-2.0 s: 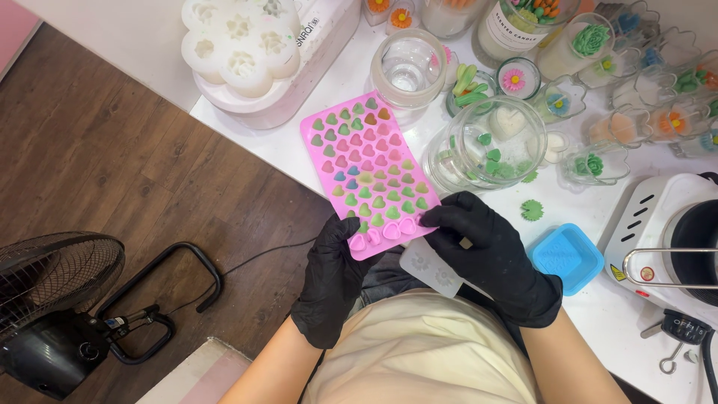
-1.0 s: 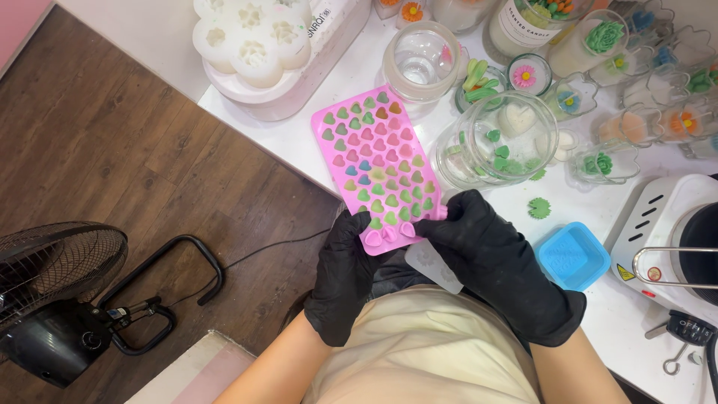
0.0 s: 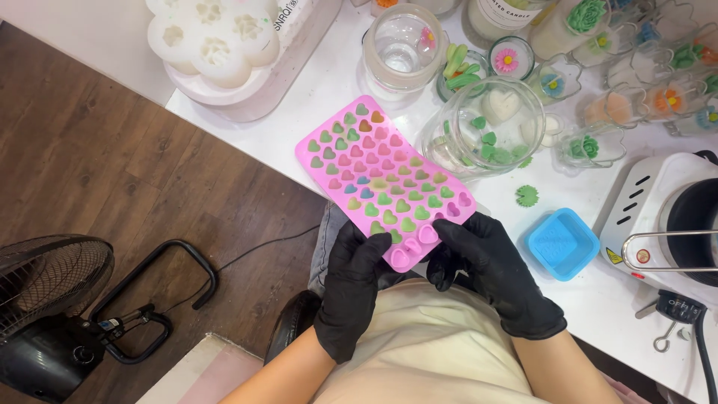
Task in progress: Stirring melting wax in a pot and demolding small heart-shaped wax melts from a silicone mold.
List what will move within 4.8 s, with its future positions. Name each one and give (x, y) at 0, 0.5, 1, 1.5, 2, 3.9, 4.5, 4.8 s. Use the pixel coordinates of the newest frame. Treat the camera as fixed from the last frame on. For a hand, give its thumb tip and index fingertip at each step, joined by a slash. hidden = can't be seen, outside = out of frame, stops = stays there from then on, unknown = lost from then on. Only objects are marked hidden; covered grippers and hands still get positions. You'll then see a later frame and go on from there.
pink silicone heart mold: (384, 183) (387, 181) (389, 184) (391, 181) (394, 183) (344, 132) stops
left hand: (380, 243)/(379, 223) (389, 243)/(385, 220) (393, 245)/(388, 223) (394, 245)/(390, 221) (398, 245)/(394, 220) (435, 222)/(430, 206) (455, 218)/(461, 203) (461, 219)/(466, 205)
right hand: (441, 228)/(434, 241) (432, 228)/(430, 212) (440, 233)/(438, 200) (422, 233)/(436, 197) (415, 242)/(428, 197) outside outside outside

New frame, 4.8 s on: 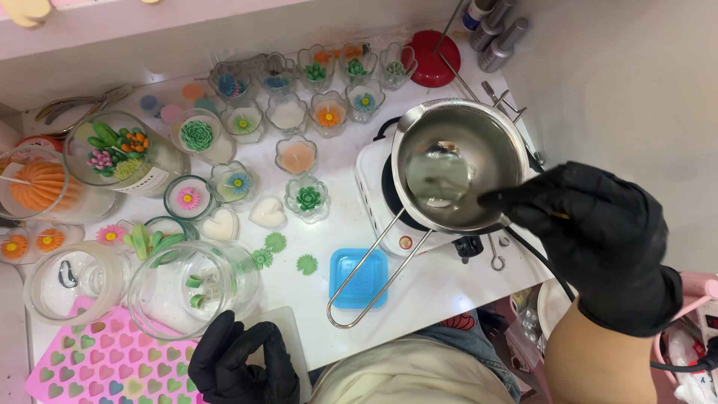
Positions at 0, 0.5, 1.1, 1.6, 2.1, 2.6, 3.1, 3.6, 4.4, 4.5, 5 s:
long gold stirring spoon: (499, 201) (511, 181) (602, 209) (597, 205) (535, 173) (537, 164) (524, 171) (553, 174) (541, 184) (542, 192) (558, 195)
gray-green wax block: (436, 177) (451, 193) (431, 183) (431, 183) (431, 183) (433, 182) (427, 193) (441, 184) (457, 206) (463, 199) (440, 178)
left hand: (275, 333)/(259, 332) (303, 345)/(288, 337) (467, 254)/(481, 253) (473, 252)/(483, 252) (407, 292)/(403, 249) (405, 277)/(380, 231) (411, 276)/(391, 227) (428, 278)/(400, 221) (415, 272)/(390, 228) (414, 274)/(389, 228) (411, 276)/(385, 227)
right hand: (511, 201)/(524, 187) (537, 183)/(540, 166) (679, 238)/(644, 214) (672, 233)/(655, 230) (576, 162)/(565, 171) (584, 146)/(570, 154) (591, 137)/(559, 154) (618, 144)/(597, 155) (627, 167)/(591, 179) (616, 180)/(600, 187) (610, 203)/(603, 204)

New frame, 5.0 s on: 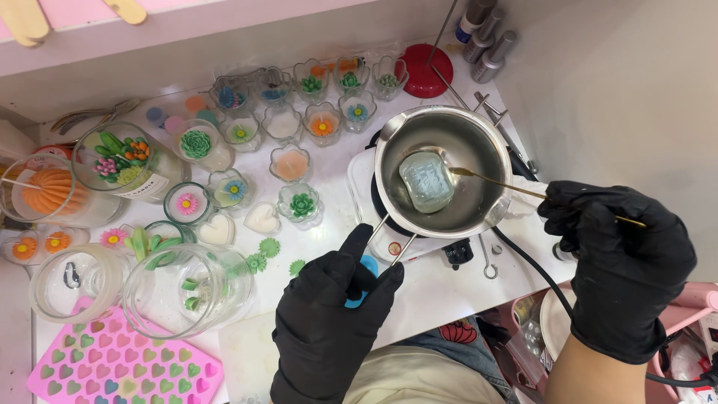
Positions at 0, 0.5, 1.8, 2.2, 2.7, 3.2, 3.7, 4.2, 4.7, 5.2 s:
long gold stirring spoon: (541, 196) (519, 203) (496, 188) (491, 183) (497, 174) (504, 177) (501, 146) (504, 166) (510, 190) (505, 191)
gray-green wax block: (426, 182) (426, 185) (421, 182) (422, 180) (415, 171) (424, 185) stops
left hand: (394, 276)/(367, 228) (403, 283)/(367, 225) stops
right hand: (590, 203)/(585, 204) (551, 213)/(558, 211) (530, 191)/(527, 181) (523, 194)/(518, 178) (520, 179)/(515, 174) (529, 185)/(542, 183) (527, 151)/(527, 148) (528, 164)/(535, 158) (528, 182)/(534, 179) (523, 187)/(525, 183)

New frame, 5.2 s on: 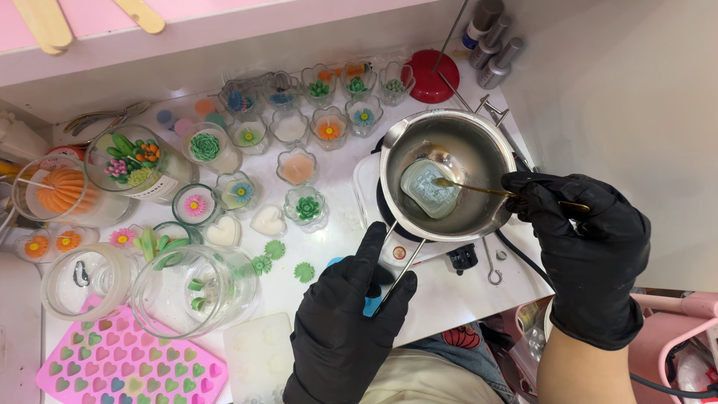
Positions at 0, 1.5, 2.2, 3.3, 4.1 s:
left hand: (408, 287)/(378, 225) (398, 299)/(371, 236) stops
right hand: (528, 191)/(530, 187) (538, 203)/(541, 200) (531, 210)/(541, 202) (530, 205)/(539, 200) (533, 204)/(536, 200)

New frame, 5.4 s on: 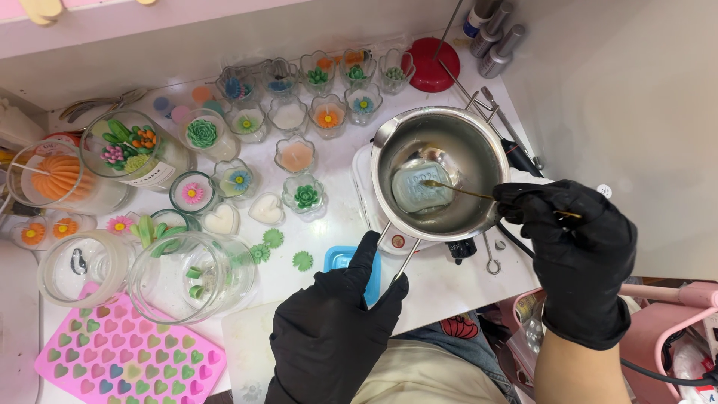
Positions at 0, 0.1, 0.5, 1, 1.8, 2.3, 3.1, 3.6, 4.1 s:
long gold stirring spoon: (500, 200) (509, 194) (490, 201) (515, 183) (508, 162) (462, 175) (459, 173) (510, 159) (467, 185)
gray-green wax block: (422, 187) (426, 187) (422, 187) (427, 183) (423, 180) (419, 183) (425, 186) (415, 172) (426, 185)
right hand: (529, 206)/(534, 206) (537, 199)/(539, 195) (517, 208)/(528, 205) (541, 186)/(553, 181) (522, 156)/(529, 158) (476, 173)/(475, 170) (479, 169)/(474, 159) (533, 153)/(524, 134) (486, 175)/(493, 161)

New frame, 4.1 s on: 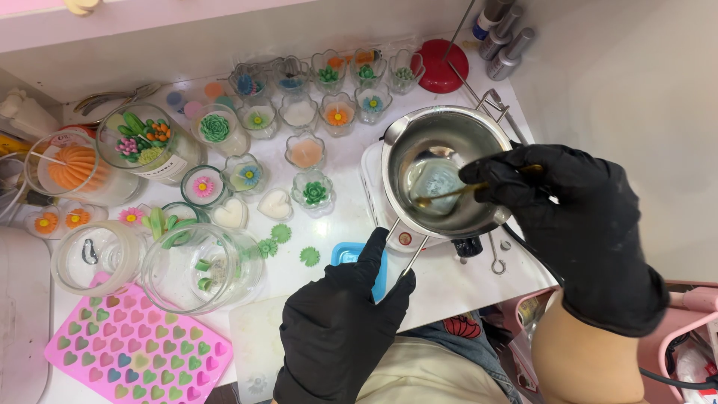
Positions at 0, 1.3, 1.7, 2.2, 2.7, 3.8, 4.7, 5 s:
long gold stirring spoon: (477, 186) (493, 139) (511, 178) (516, 139) (527, 152) (520, 150) (540, 153) (531, 187)
gray-green wax block: (435, 185) (431, 189) (437, 177) (432, 187) (432, 189) (422, 196) (430, 189) (431, 188)
right hand: (496, 177)/(503, 163) (515, 134)/(515, 119) (539, 168)/(531, 149) (564, 134)/(548, 121) (576, 116)/(551, 133) (578, 107)/(551, 130) (604, 136)/(583, 140) (566, 182)/(570, 182)

